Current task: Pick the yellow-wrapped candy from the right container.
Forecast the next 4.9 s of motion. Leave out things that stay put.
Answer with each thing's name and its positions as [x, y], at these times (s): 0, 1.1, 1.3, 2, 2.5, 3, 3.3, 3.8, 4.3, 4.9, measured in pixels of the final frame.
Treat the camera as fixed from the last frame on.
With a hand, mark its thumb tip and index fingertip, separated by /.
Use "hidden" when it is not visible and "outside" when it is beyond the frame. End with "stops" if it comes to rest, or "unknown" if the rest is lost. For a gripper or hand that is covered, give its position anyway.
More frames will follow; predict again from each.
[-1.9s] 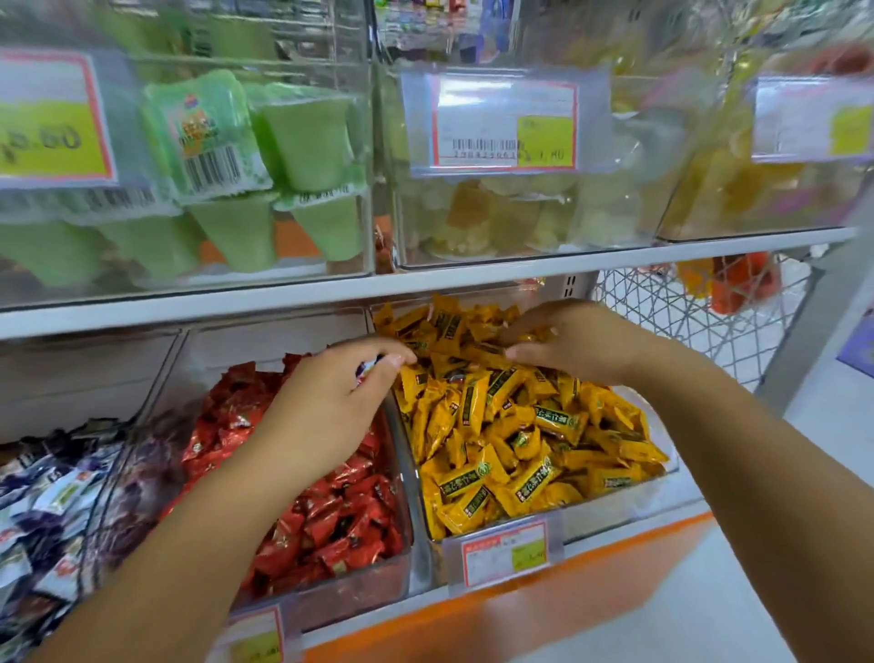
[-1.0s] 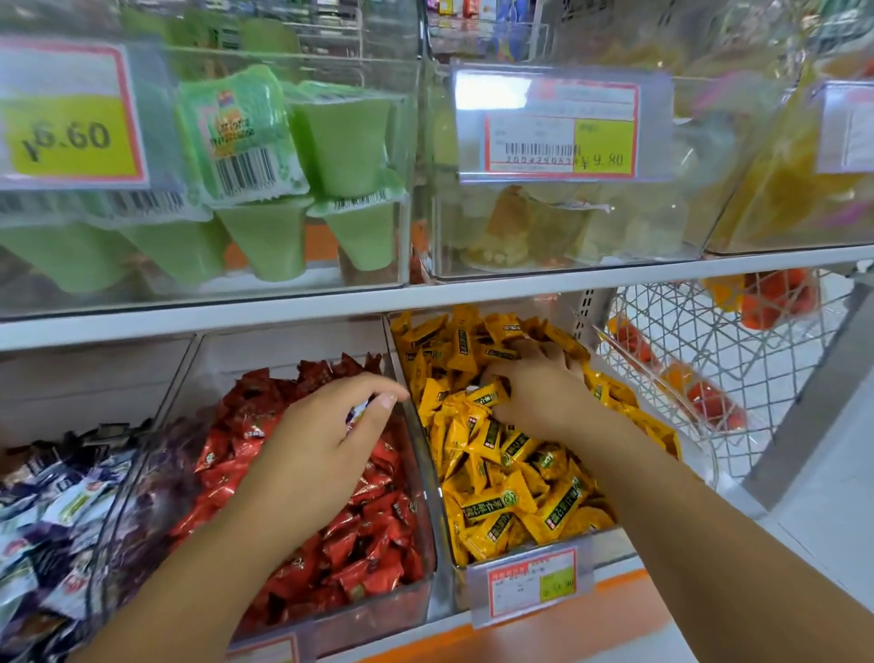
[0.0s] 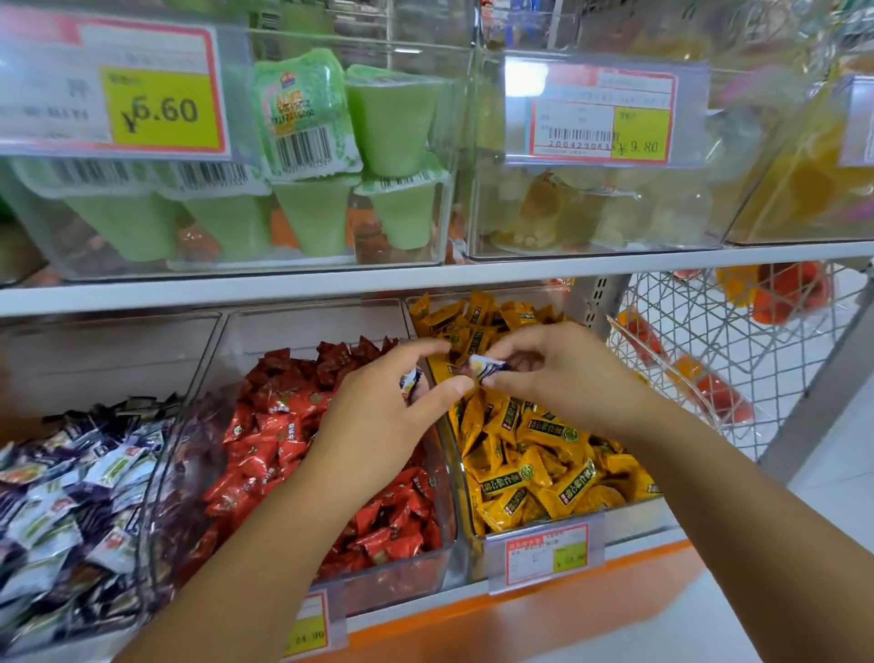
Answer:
bunch of purple-and-white candies: [410, 383] [362, 380] [350, 393] [387, 391] [349, 392] [196, 390] [83, 399] hidden hidden hidden
red-wrapped candy: hidden [525, 352] [519, 366] [492, 346] [406, 355] [366, 387] hidden hidden hidden hidden
purple-and-white candy: hidden [501, 381] [501, 381] [474, 359] [397, 396] [228, 356] [119, 363] hidden hidden hidden
left hand: [469, 380]/[461, 346] [399, 360]/[402, 385] [388, 375]/[390, 397] [426, 377]/[440, 378] [395, 377]/[400, 379] [243, 368]/[223, 392] [137, 372]/[119, 400] [220, 380]/[200, 339] [468, 403]/[457, 346] [473, 410]/[455, 339]
right hand: [482, 379]/[478, 374] [508, 363]/[500, 351] [509, 378]/[494, 366] [475, 358]/[464, 335] [390, 373]/[374, 350] [376, 372]/[338, 343] [368, 376]/[341, 346] [442, 355]/[412, 340] [504, 393]/[486, 373] [489, 384]/[473, 380]

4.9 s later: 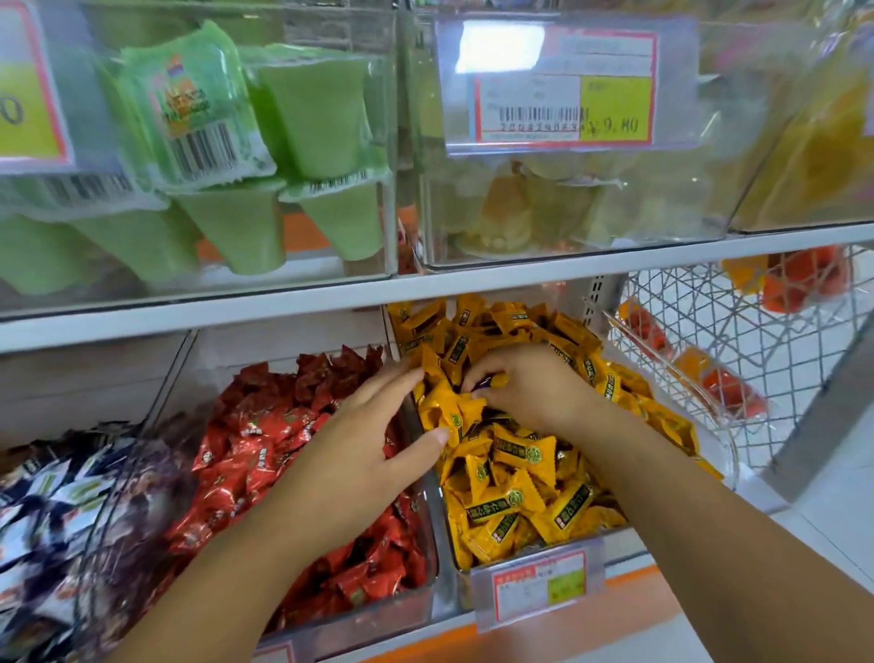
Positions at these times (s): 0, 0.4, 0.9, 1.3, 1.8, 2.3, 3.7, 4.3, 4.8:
bunch of purple-and-white candies: hidden [521, 361] [468, 364] [428, 372] [414, 367] [353, 373] [336, 383] [396, 390] [386, 383]
purple-and-white candy: hidden [515, 406] [515, 406] [514, 388] hidden hidden hidden hidden hidden
left hand: [449, 432]/[433, 350] [470, 411]/[454, 338] [462, 374]/[470, 347] [450, 372]/[428, 368] [449, 361]/[440, 385] [383, 356]/[391, 383] [361, 368]/[376, 383] [462, 398]/[414, 399] [415, 377]/[423, 363]
right hand: [477, 392]/[460, 389] [500, 367]/[491, 365] [496, 352]/[482, 337] [500, 390]/[508, 376] [483, 357]/[460, 334] [473, 400]/[474, 388] [460, 437]/[464, 426] [441, 379]/[432, 366] [478, 428]/[472, 390]

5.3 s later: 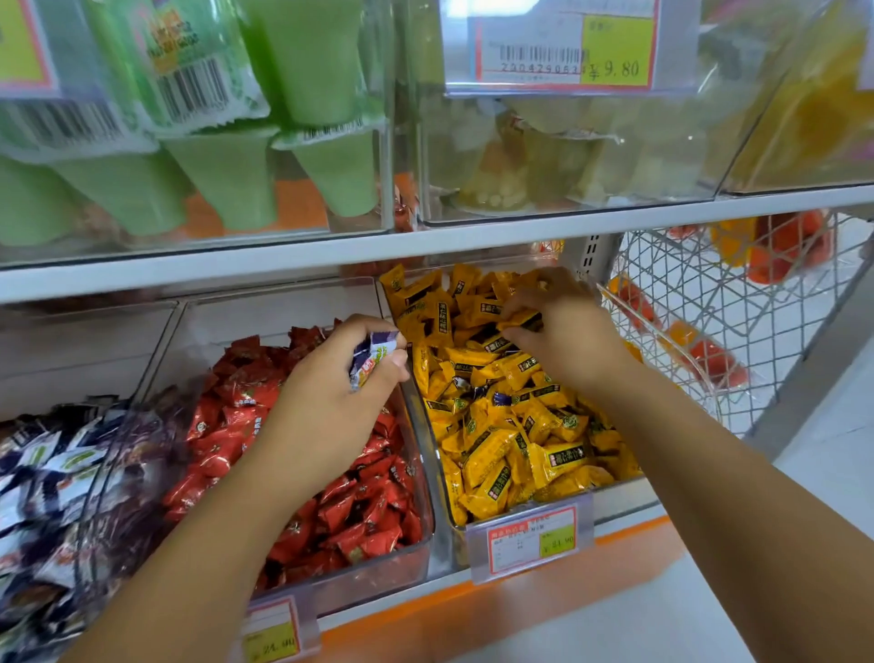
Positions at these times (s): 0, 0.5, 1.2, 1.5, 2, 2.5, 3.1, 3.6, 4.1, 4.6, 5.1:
bunch of purple-and-white candies: [373, 355] [380, 356] [405, 361] [415, 357] [395, 364] [392, 369] [405, 354] [359, 336] [345, 343] [335, 346] [338, 352]
purple-and-white candy: [500, 401] [489, 390] [471, 373] [432, 352] [409, 357] [409, 359] [422, 346] hidden hidden hidden hidden
purple-and-white candy: hidden hidden hidden hidden hidden hidden [473, 344] [409, 352] [389, 360] [380, 364] [382, 371]
left hand: [401, 349]/[409, 336] [404, 347]/[413, 336] [460, 357]/[452, 350] [465, 352]/[455, 355] [438, 357]/[429, 373] [434, 363]/[423, 379] [447, 355]/[444, 340] [406, 320]/[402, 332] [388, 328]/[387, 338] [379, 331]/[379, 344] [382, 337]/[384, 349]
right hand: [504, 332]/[500, 315] [501, 402]/[476, 388] [488, 367]/[488, 367] [476, 339]/[461, 334] [476, 364]/[489, 381] [481, 385]/[477, 382] [484, 326]/[485, 335] [467, 370]/[462, 375] [461, 373]/[455, 353] [476, 362]/[469, 348] [485, 361]/[474, 346]

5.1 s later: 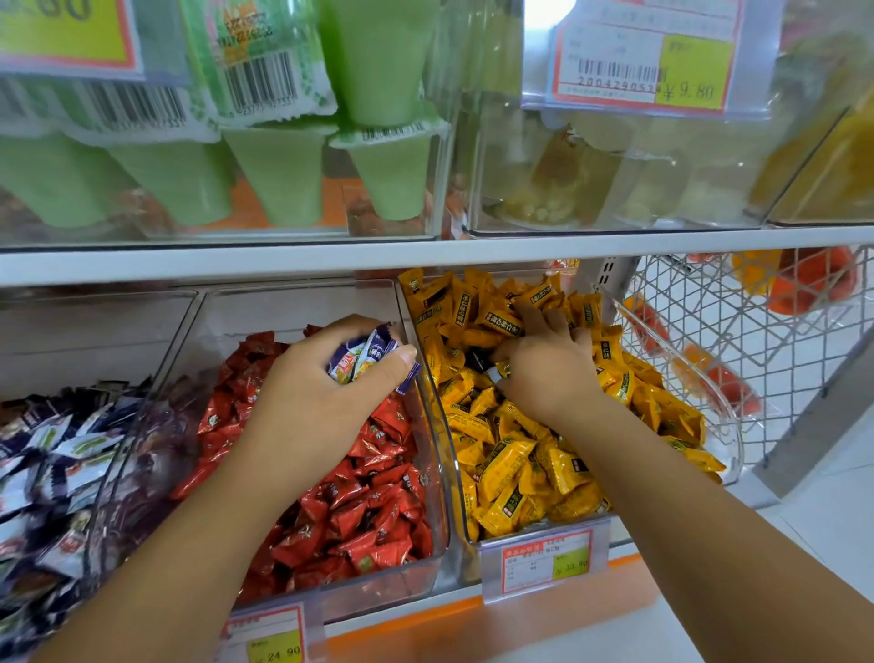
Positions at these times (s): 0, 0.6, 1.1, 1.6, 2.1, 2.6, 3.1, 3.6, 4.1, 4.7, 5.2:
bunch of purple-and-white candies: [365, 355] [378, 341] [408, 347] [408, 362] [409, 368] [409, 369] [424, 353] [398, 336] [397, 352] stops
purple-and-white candy: [496, 373] [500, 355] [435, 344] [434, 360] [436, 366] [437, 367] hidden hidden hidden hidden hidden
left hand: [410, 343]/[411, 355] [415, 336]/[421, 341] [454, 348]/[439, 354] [451, 366]/[441, 358] [454, 372]/[440, 358] [454, 371]/[441, 356] [468, 356]/[452, 344] [435, 341]/[428, 346] [432, 359]/[431, 353] stops
right hand: [501, 372]/[490, 357] [503, 346]/[509, 348] [480, 354]/[470, 358] [475, 402]/[458, 368] [476, 392]/[471, 375] [474, 386]/[465, 385] [491, 333]/[493, 329] [490, 349]/[470, 332] [522, 346]/[489, 352] [507, 404]/[468, 373] [476, 345]/[472, 335]

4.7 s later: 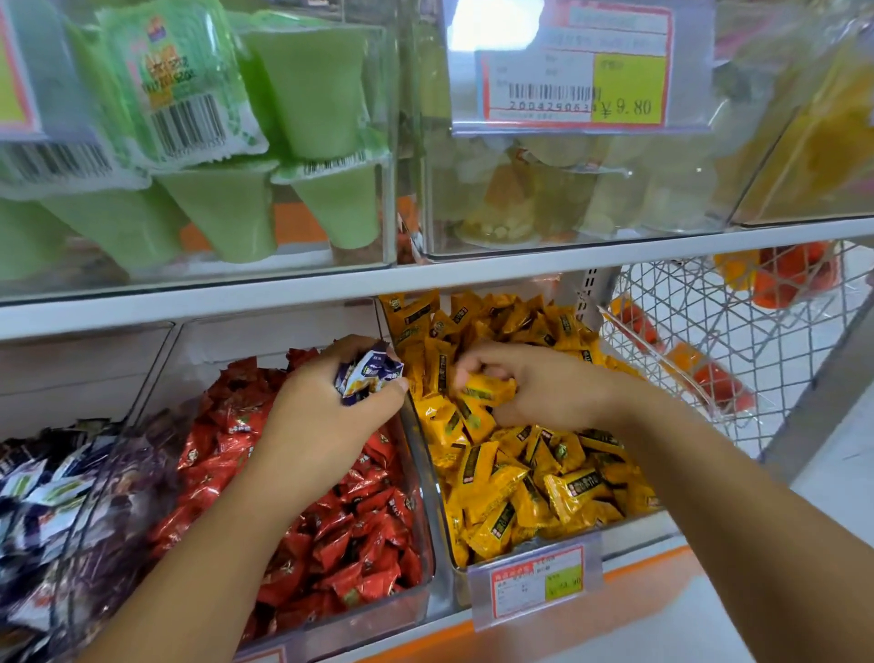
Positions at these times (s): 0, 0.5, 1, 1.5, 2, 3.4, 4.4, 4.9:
bunch of purple-and-white candies: [369, 375] [370, 376] [367, 375] [364, 373] [361, 374] [369, 378] [353, 371] outside
left hand: [406, 375]/[402, 368] [406, 379]/[402, 370] [403, 379]/[400, 373] [401, 379]/[395, 371] [399, 375]/[393, 368] [403, 381]/[400, 373] [407, 382]/[388, 370] outside
right hand: [491, 419]/[449, 390] [457, 361]/[454, 350] [471, 449]/[464, 414] [465, 445]/[451, 404] [442, 428]/[434, 378] [470, 364]/[471, 365] [409, 390]/[420, 351] [278, 406]/[278, 380]

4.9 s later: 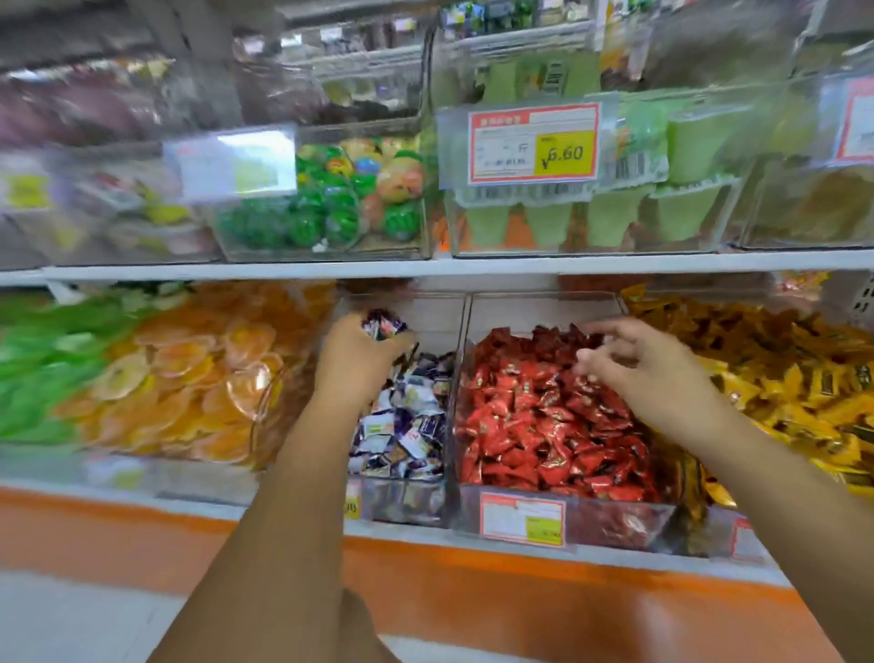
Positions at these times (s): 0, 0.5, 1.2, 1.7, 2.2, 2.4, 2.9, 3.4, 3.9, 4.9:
red-wrapped candy: hidden hidden hidden [710, 479] [710, 479] [710, 479] [710, 477] [693, 330] hidden hidden
left hand: [415, 331]/[394, 324] [511, 332]/[503, 301] [694, 391]/[679, 348] [698, 392]/[688, 352] [709, 408]/[698, 367] [705, 409]/[698, 368] [698, 426]/[692, 369] [590, 365]/[605, 352] [648, 376]/[654, 356] [728, 405]/[697, 339]
right hand: [574, 349]/[576, 331] [632, 347]/[617, 335] [684, 444]/[677, 381] [707, 413]/[697, 335] [682, 432]/[698, 417] [698, 431]/[677, 444] [675, 475]/[679, 470] [682, 329]/[689, 329] [710, 344]/[700, 328] [791, 376]/[766, 325]

